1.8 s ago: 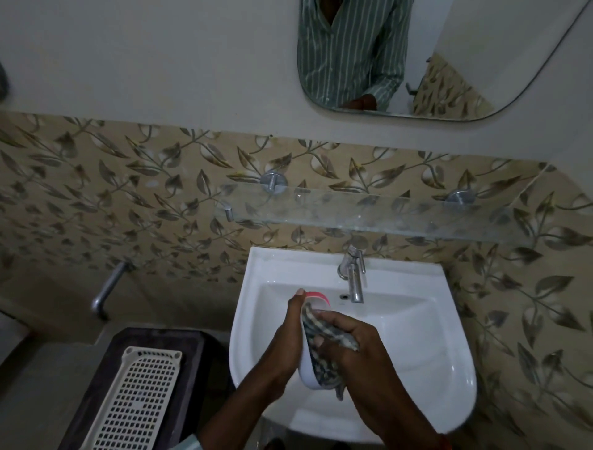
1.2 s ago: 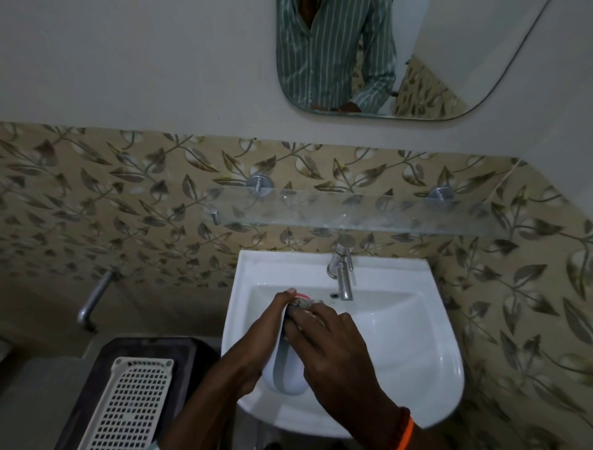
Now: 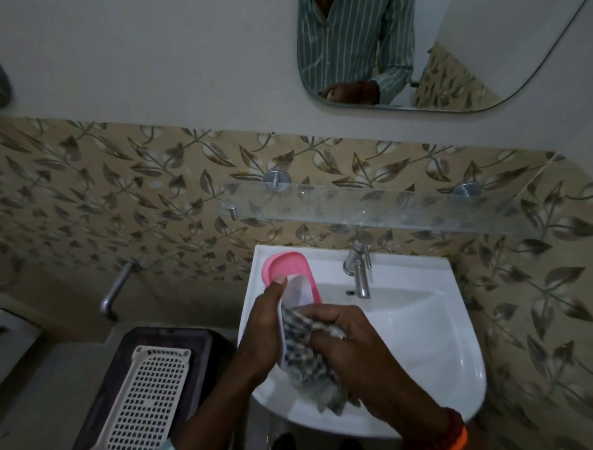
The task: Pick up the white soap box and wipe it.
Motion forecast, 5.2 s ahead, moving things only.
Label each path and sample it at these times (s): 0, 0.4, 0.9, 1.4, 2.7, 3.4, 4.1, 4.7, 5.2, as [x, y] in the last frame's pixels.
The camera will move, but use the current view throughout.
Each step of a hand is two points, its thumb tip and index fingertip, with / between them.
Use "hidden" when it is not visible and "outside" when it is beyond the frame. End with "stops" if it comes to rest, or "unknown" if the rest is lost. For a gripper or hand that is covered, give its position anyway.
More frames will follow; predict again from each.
white soap box lid with floral print: [293, 315] [294, 331] [288, 327] [287, 315] [320, 340] [321, 353] [336, 374] [333, 331] [333, 324]
pink soap box base: [287, 269] [287, 284] [264, 293] [286, 270] [296, 285] [309, 275] [317, 322] [301, 298] [300, 285]
green checkered rag: [310, 357] [306, 345] [313, 386] [339, 368] [343, 304] [334, 309] [332, 326] [340, 363] [390, 345]
left hand: [278, 277]/[300, 282] [279, 278]/[302, 297] [281, 273]/[292, 291] [275, 275]/[296, 285] [307, 279]/[331, 304] [318, 278]/[319, 336] [322, 300]/[348, 321] [321, 297]/[340, 303] [308, 284]/[324, 276]
right hand: [309, 327]/[283, 317] [317, 357]/[305, 357] [285, 374]/[288, 341] [320, 341]/[329, 327] [353, 313]/[333, 275] [340, 344]/[327, 303] [341, 341]/[330, 344] [324, 431]/[308, 406] [397, 323]/[379, 331]

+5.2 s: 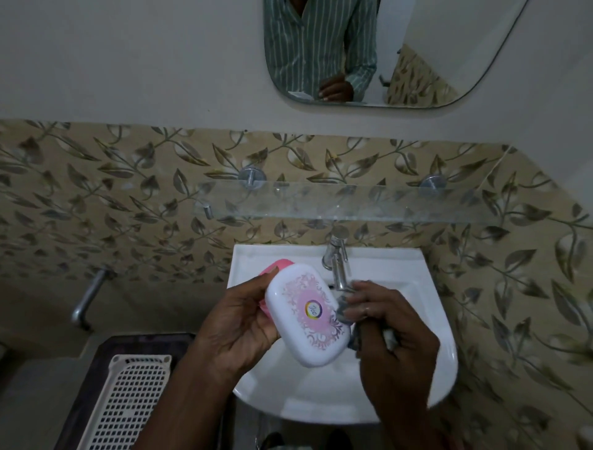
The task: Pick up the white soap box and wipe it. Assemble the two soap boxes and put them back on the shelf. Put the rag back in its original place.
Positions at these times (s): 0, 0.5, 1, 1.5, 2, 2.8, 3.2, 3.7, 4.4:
white soap box lid with floral print: [308, 314] [309, 330] [328, 317] [316, 310] [312, 305] [310, 306] [330, 245] [355, 177] [359, 177]
pink soap box base: [275, 278] [277, 282] [272, 288] [288, 315] [284, 310] [284, 307] [323, 274] [351, 200] [358, 197]
green checkered rag: [361, 329] [336, 379] [349, 384] [337, 383] [335, 378] [336, 379] [383, 318] [394, 232] [403, 234]
left hand: [282, 276]/[298, 269] [293, 288]/[311, 287] [290, 288]/[285, 287] [277, 285]/[290, 268] [285, 298]/[303, 291] [284, 289]/[308, 290] [307, 243]/[300, 229] [334, 176]/[330, 179] [381, 198]/[361, 211]
right hand: [368, 308]/[350, 317] [275, 399]/[331, 286] [309, 359]/[343, 289] [297, 341]/[334, 276] [291, 344]/[328, 278] [291, 343]/[321, 276] [342, 281]/[364, 235] [366, 205]/[371, 178] [395, 190]/[406, 185]

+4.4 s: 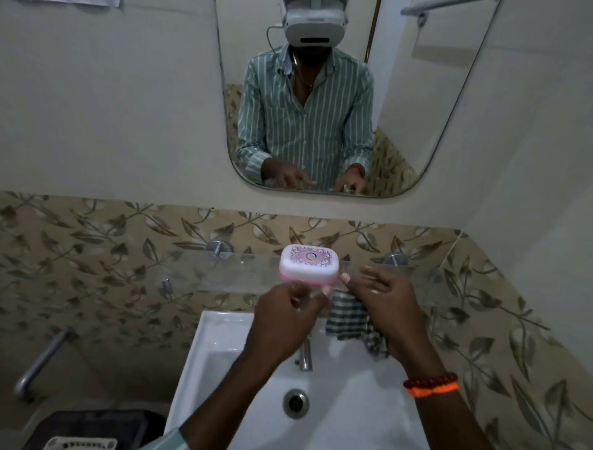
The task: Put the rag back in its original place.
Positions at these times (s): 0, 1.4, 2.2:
green checkered rag: [354, 320] outside outside
left hand: [327, 285]/[314, 294] outside outside
right hand: [342, 277]/[360, 267] outside outside

